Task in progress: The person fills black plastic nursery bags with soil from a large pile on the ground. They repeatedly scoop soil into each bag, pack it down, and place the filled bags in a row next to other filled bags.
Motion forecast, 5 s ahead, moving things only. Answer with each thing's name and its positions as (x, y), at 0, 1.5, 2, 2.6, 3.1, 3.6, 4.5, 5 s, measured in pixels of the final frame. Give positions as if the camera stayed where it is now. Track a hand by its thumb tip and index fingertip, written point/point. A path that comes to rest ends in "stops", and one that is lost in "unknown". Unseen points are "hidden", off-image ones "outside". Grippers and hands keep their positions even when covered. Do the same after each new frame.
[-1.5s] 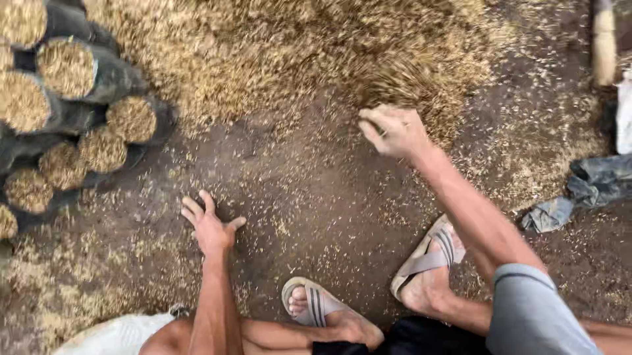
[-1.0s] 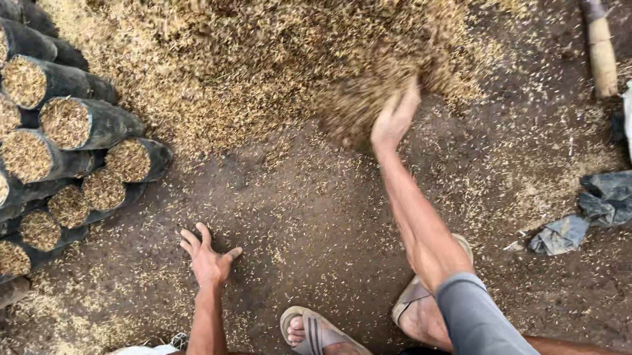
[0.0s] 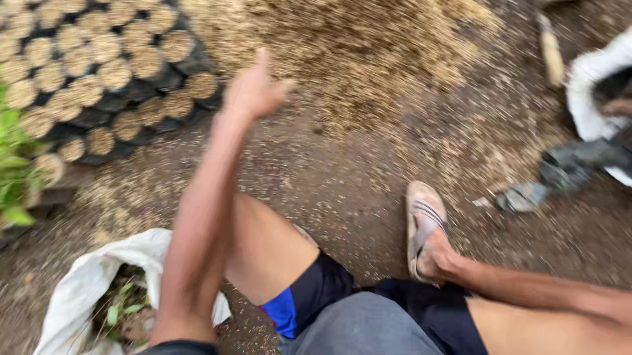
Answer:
black plastic nursery bag: (521, 197) (467, 48) (271, 98) (285, 50) (284, 52) (306, 50) (281, 44) (293, 69)
left hand: (294, 83)/(260, 43) (326, 149)/(316, 109) (258, 101)/(247, 76) (275, 101)/(241, 49) (272, 80)/(271, 70) (289, 73)/(287, 64) (268, 51)/(264, 51) (273, 64)/(269, 68)
right hand: (550, 115)/(575, 117) (480, 48)/(477, 46) (301, 70)/(303, 89) (317, 46)/(322, 56) (301, 58)/(301, 74) (315, 39)/(317, 61) (301, 71)/(296, 58) (300, 116)/(297, 102)

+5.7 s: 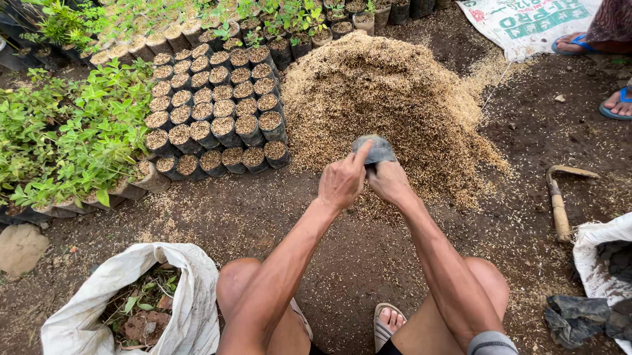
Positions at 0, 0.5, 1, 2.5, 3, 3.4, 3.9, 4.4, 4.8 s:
black plastic nursery bag: (375, 151) (384, 150) (392, 145) (424, 141) (435, 145) (439, 146) (446, 141) (440, 134) (425, 111)
left hand: (362, 163)/(367, 141) (370, 167)/(391, 146) (375, 164)/(388, 141) (396, 153)/(392, 137) (399, 153)/(397, 148) (403, 149)/(401, 147) (408, 153)/(407, 149) (405, 154)/(401, 151) (378, 130)/(373, 126)
right hand: (374, 165)/(368, 168) (376, 168)/(375, 161) (382, 152)/(385, 137) (404, 150)/(404, 145) (417, 147)/(419, 143) (423, 143)/(426, 139) (419, 146)/(421, 144) (417, 133)/(418, 133) (404, 117)/(401, 116)

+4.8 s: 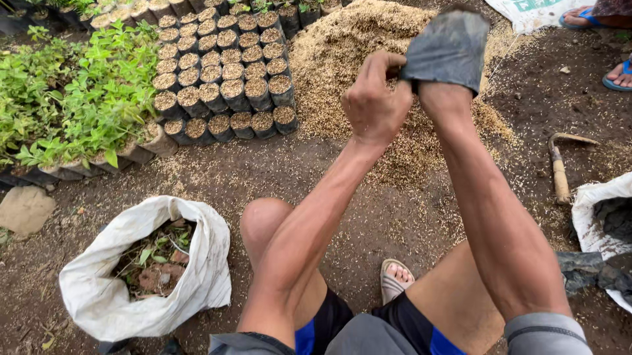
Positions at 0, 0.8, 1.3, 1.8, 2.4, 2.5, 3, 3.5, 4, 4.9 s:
black plastic nursery bag: (447, 51) (387, 130) (349, 177) (325, 179) (360, 188) (360, 187) (365, 176) (372, 164) (373, 180) (373, 177)
left hand: (401, 68)/(397, 63) (361, 141)/(359, 135) (338, 182)/(338, 173) (313, 178)/(311, 174) (351, 183)/(347, 179) (353, 183)/(347, 176) (357, 171)/(356, 168) (355, 167)/(354, 163) (364, 177)/(365, 169) (365, 170)/(362, 173)
right hand: (423, 64)/(419, 64) (372, 136)/(371, 124) (344, 191)/(342, 190) (353, 193)/(343, 181) (407, 169)/(407, 153) (409, 160)/(413, 152) (393, 165)/(397, 162) (390, 175)/(391, 168) (380, 172)/(381, 165) (431, 150)/(427, 152)

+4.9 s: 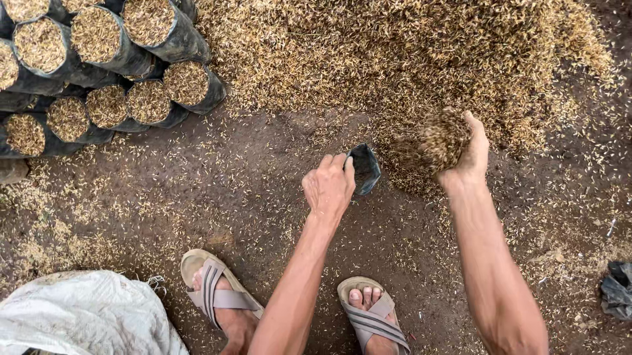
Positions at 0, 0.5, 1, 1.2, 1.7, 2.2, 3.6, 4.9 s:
black plastic nursery bag: (363, 169) (360, 164) (356, 170) (359, 170) (362, 165) (353, 172) stops
left hand: (349, 158)/(345, 160) (343, 166)/(341, 151) (341, 164)/(333, 156) (344, 157)/(339, 154) (340, 163)/(342, 155) (331, 169)/(326, 159) (332, 162)/(329, 151) (327, 157)/(329, 156)
right hand: (465, 112)/(455, 113) (389, 144)/(379, 143) (389, 167)/(395, 139) (433, 120)/(437, 113) (395, 141)/(379, 133) (379, 173)/(383, 167) (373, 150)/(372, 142) (401, 114)/(407, 91)

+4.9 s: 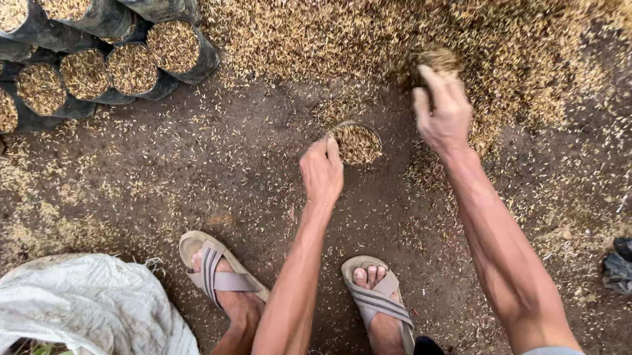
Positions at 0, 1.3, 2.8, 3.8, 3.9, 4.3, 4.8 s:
black plastic nursery bag: (355, 144) (353, 147) (353, 145) (357, 152) (358, 159) (360, 163) (365, 172)
left hand: (331, 131)/(332, 130) (341, 155)/(325, 137) (340, 143)/(318, 137) (338, 160)/(336, 157) (344, 176)/(340, 172) (342, 180)/(338, 176) (352, 193)/(349, 173)
right hand: (413, 83)/(421, 55) (381, 105)/(371, 113) (370, 139)/(390, 131) (385, 157)/(389, 155) (387, 169)/(391, 166) (387, 173)/(392, 168) (393, 185)/(386, 161)

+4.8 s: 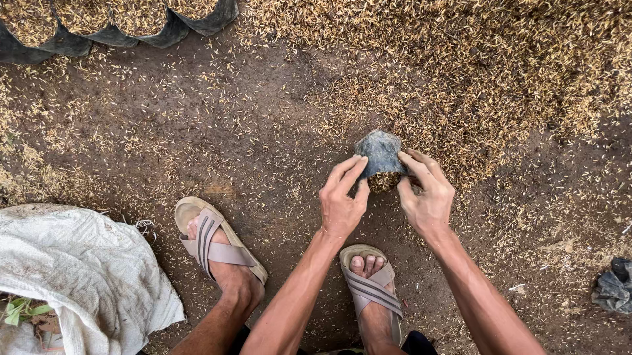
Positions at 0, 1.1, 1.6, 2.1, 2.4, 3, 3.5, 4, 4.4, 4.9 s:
black plastic nursery bag: (381, 159) (382, 143) (382, 145) (385, 161) (388, 169) (388, 172) (388, 171) (385, 135) (381, 128) (387, 121)
left hand: (363, 179)/(364, 158) (371, 151)/(363, 118) (364, 153)/(367, 129) (369, 183)/(366, 162) (377, 192)/(371, 174) (379, 197)/(370, 157) (380, 196)/(372, 164) (367, 133)/(366, 120) (370, 123)/(363, 113) (375, 128)/(357, 129)
right hand: (407, 177)/(405, 150) (403, 150)/(396, 116) (403, 154)/(396, 125) (418, 173)/(410, 151) (419, 180)/(417, 168) (418, 187)/(411, 155) (411, 182)/(411, 163) (396, 142)/(400, 117) (388, 131)/(387, 124) (392, 121)/(413, 115)

